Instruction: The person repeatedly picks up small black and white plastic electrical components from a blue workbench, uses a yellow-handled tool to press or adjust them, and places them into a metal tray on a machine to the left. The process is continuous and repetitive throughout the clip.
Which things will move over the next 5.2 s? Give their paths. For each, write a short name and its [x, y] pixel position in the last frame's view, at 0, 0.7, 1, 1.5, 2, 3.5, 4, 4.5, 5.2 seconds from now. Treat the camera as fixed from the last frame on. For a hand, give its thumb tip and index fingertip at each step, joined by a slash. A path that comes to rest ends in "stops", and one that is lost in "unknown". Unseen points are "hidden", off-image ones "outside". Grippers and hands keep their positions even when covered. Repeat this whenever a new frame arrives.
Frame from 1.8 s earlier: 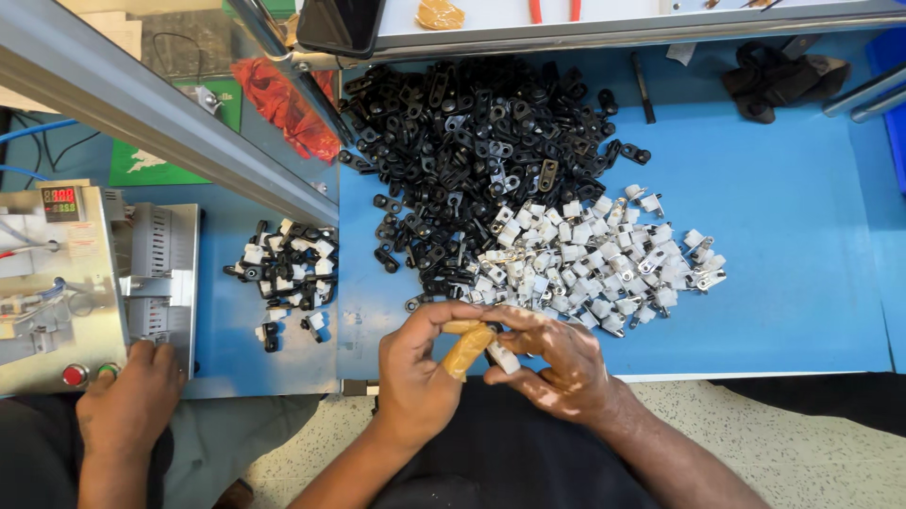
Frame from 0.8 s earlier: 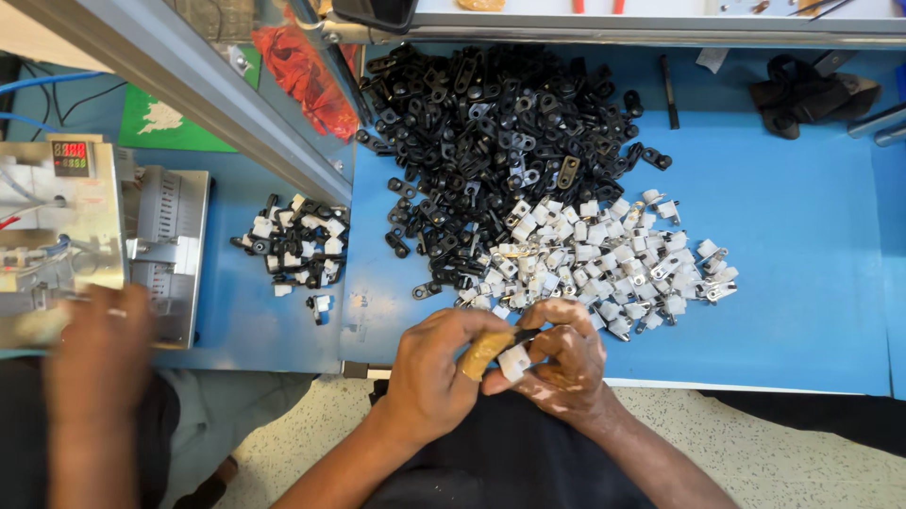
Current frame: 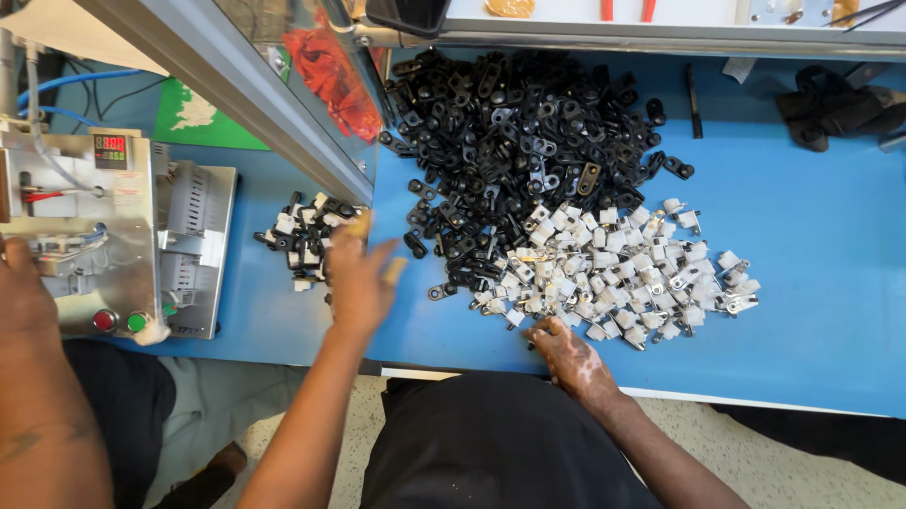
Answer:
white terminal block: [537, 335] [560, 345] [525, 327] [536, 332] [537, 341] [531, 348] [528, 351] [520, 338] hidden
black terminal cover: hidden [446, 282] [503, 342] [526, 344] [524, 327] [520, 331] [531, 325] [519, 312] hidden
left hand: [396, 266]/[396, 245] [437, 273]/[443, 257] [492, 320]/[507, 320] [512, 356]/[515, 326] [513, 348]/[512, 316] [522, 323]/[509, 297] [504, 332]/[507, 303] [498, 322]/[493, 299] [449, 299]/[441, 284]
right hand: [555, 355]/[526, 336] [559, 359]/[561, 342] [528, 337]/[531, 317] [537, 346]/[540, 321] [526, 361]/[542, 323] [521, 367]/[533, 330] [508, 372]/[547, 336] [502, 358]/[530, 321] [544, 309]/[565, 297]

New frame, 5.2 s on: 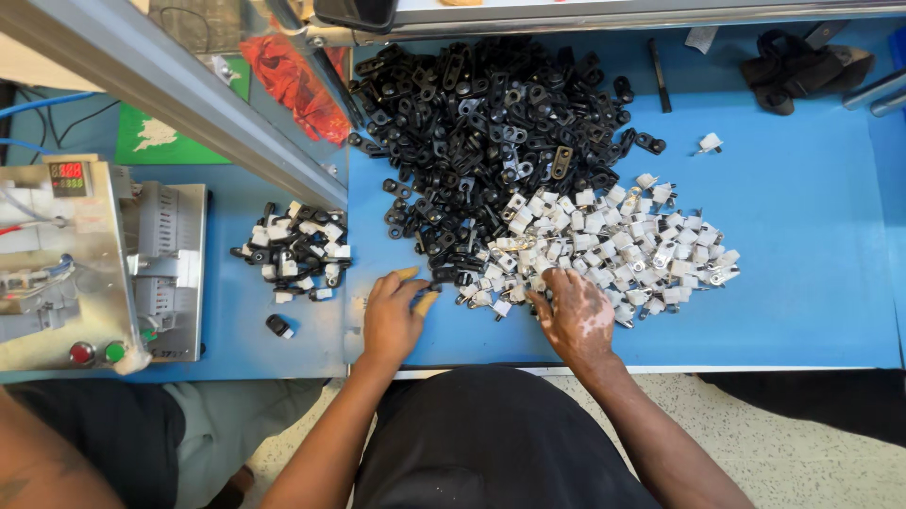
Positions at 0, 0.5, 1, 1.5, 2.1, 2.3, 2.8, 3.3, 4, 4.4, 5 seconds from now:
white terminal block: hidden [506, 306] [499, 319] [494, 313] [518, 339] [541, 343] [577, 315] [525, 353] [524, 367] hidden hidden
black terminal cover: [426, 288] [469, 318] [478, 332] [477, 306] [503, 339] [516, 338] [538, 313] [515, 332] [529, 345] [296, 266] hidden
black terminal cover: hidden [408, 291] [408, 291] [408, 291] [408, 291] [408, 291] [408, 291] [408, 291] [408, 291] [408, 291] [429, 311]
left hand: [433, 296]/[424, 282] [451, 306]/[466, 303] [472, 316]/[483, 311] [470, 326]/[464, 287] [497, 336]/[487, 311] [494, 336]/[489, 309] [513, 328]/[502, 306] [498, 331]/[492, 298] [497, 339]/[502, 313] [310, 283]/[298, 256] [417, 298]/[427, 287]
right hand: [529, 296]/[550, 282] [510, 317]/[507, 300] [508, 326]/[500, 312] [491, 331]/[502, 301] [501, 367]/[523, 324] [515, 372]/[533, 325] [547, 326]/[557, 306] [505, 370]/[532, 332] [501, 382]/[544, 349] [525, 328]/[532, 299] [526, 306]/[515, 291]

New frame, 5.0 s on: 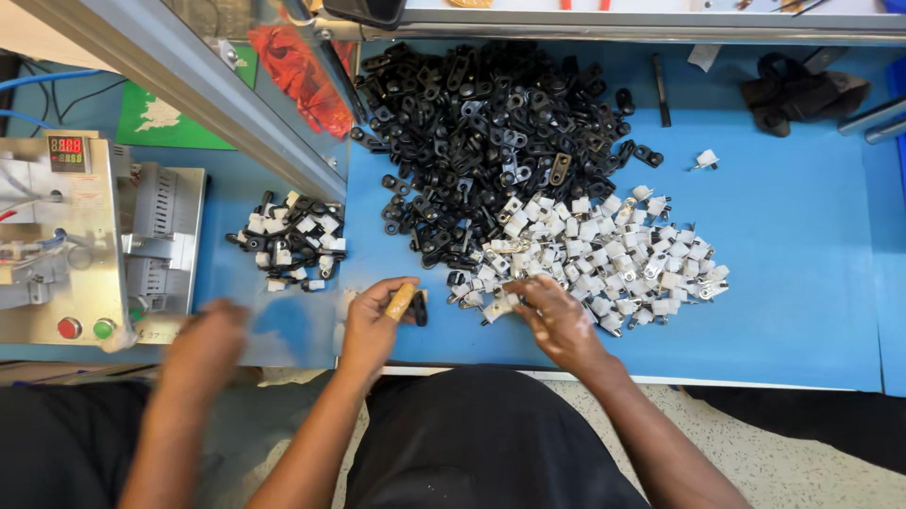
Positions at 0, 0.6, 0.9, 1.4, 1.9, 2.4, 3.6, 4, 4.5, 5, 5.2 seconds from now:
white terminal block: [501, 305] [502, 341] [497, 323] [491, 333] [489, 314] [494, 321] [518, 344] [514, 338] [491, 354] [498, 372] [497, 368]
black terminal cover: [419, 307] [476, 332] [483, 344] [481, 348] [479, 330] [485, 331] [497, 342] [487, 338] [473, 331] [507, 348] [497, 345]
left hand: [408, 294]/[418, 284] [457, 323]/[474, 307] [464, 321]/[483, 312] [467, 340]/[472, 316] [469, 336]/[472, 308] [479, 346]/[476, 311] [482, 348]/[473, 315] [469, 341]/[457, 326] [449, 333]/[455, 305] [494, 351]/[493, 322] [467, 334]/[476, 314]
right hand: [516, 308]/[505, 293] [510, 353]/[498, 330] [500, 333]/[506, 305] [501, 344]/[494, 318] [487, 325]/[495, 302] [499, 335]/[496, 302] [491, 362]/[500, 340] [487, 347]/[493, 329] [470, 373]/[488, 335] [466, 399]/[512, 352] [472, 395]/[514, 347]

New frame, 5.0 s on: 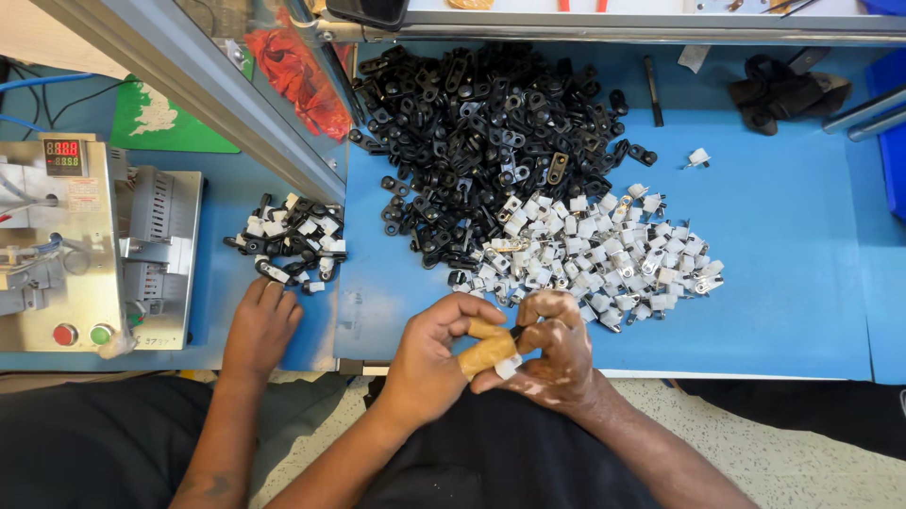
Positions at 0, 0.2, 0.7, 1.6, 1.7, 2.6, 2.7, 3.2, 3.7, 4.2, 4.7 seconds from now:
white terminal block: [507, 366] [506, 363] [452, 310] [285, 295] [285, 295] hidden hidden hidden hidden hidden hidden
black terminal cover: [515, 342] [506, 340] [431, 307] [296, 300] [296, 300] hidden hidden hidden hidden hidden hidden
white terminal block: hidden hidden [491, 308] [491, 322] [492, 346] [491, 310] [489, 315] [494, 303] [511, 310] [527, 314] [512, 321]
black terminal cover: hidden hidden hidden [415, 291] [419, 301] [470, 328] [465, 324] [480, 293] [497, 303] [500, 319] [496, 293]
left hand: [503, 345]/[501, 316] [477, 328]/[485, 309] [432, 300]/[436, 290] [406, 292]/[409, 268] [417, 302]/[419, 279] [459, 309]/[476, 311] [461, 303]/[473, 314] [475, 323]/[471, 280] [483, 317]/[477, 285] [481, 318]/[475, 300] [496, 326]/[477, 279]
right hand: [475, 393]/[520, 346] [481, 390]/[522, 341] [490, 348]/[513, 281] [499, 320]/[486, 301] [494, 347]/[479, 333] [493, 320]/[499, 299] [496, 322]/[493, 308] [495, 326]/[499, 291] [499, 331]/[519, 298] [506, 328]/[517, 308] [505, 346]/[503, 303]

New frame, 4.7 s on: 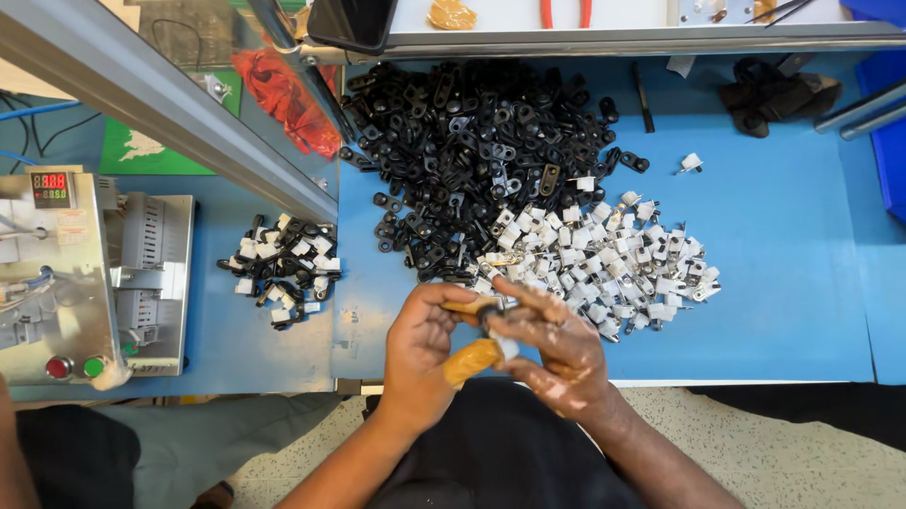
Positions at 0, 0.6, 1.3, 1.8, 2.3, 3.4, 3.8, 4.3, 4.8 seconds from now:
white terminal block: [505, 345] [499, 374] [334, 293] hidden hidden hidden hidden hidden hidden
black terminal cover: [488, 317] [501, 349] [313, 296] hidden hidden hidden hidden hidden hidden
white terminal block: hidden hidden [488, 326] [487, 351] [507, 389] [492, 341] [488, 335] [504, 335] [528, 347]
black terminal cover: hidden hidden hidden [409, 258] [445, 307] [488, 362] [472, 327] [491, 328] [502, 347]
left hand: [488, 351]/[468, 304] [476, 350]/[480, 314] [316, 292]/[309, 281] [426, 278]/[417, 254] [430, 330]/[433, 305] [474, 362]/[473, 327] [467, 354]/[465, 310] [473, 343]/[475, 308] [489, 338]/[491, 321]
right hand: [500, 370]/[496, 326] [480, 395]/[516, 357] [490, 356]/[490, 320] [491, 364]/[492, 352] [501, 403]/[492, 390] [500, 355]/[490, 323] [493, 349]/[488, 313] [493, 351]/[511, 321] [497, 354]/[514, 337]

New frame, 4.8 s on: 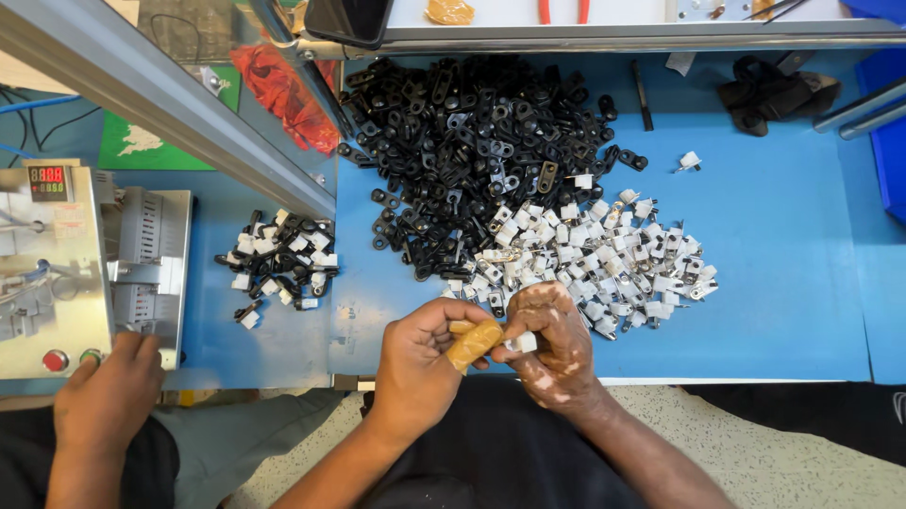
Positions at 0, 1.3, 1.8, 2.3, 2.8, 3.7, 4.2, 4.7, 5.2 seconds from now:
white terminal block: [522, 342] [474, 355] [481, 364] [472, 351] [402, 339] [311, 323] stops
black terminal cover: [497, 342] [477, 330] [500, 333] [476, 328] [277, 265] [302, 329] stops
white terminal block: hidden hidden hidden hidden [446, 299] [502, 367] [493, 327] [482, 322] [487, 318]
black terminal cover: hidden hidden hidden hidden hidden [418, 311] [452, 325] [464, 335] [485, 341]
left hand: [484, 334]/[486, 317] [462, 323]/[453, 300] [469, 339]/[469, 309] [462, 332]/[465, 308] [327, 277]/[314, 271] [429, 324]/[420, 305] [447, 323]/[453, 305] [452, 320]/[464, 311] [471, 331]/[472, 309]
right hand: [492, 349]/[509, 333] [474, 359]/[486, 335] [472, 367]/[501, 342] [463, 367]/[486, 327] [456, 316]/[447, 305] [503, 382]/[496, 353] [491, 340]/[489, 318] [485, 331]/[488, 312] [494, 331]/[488, 305]

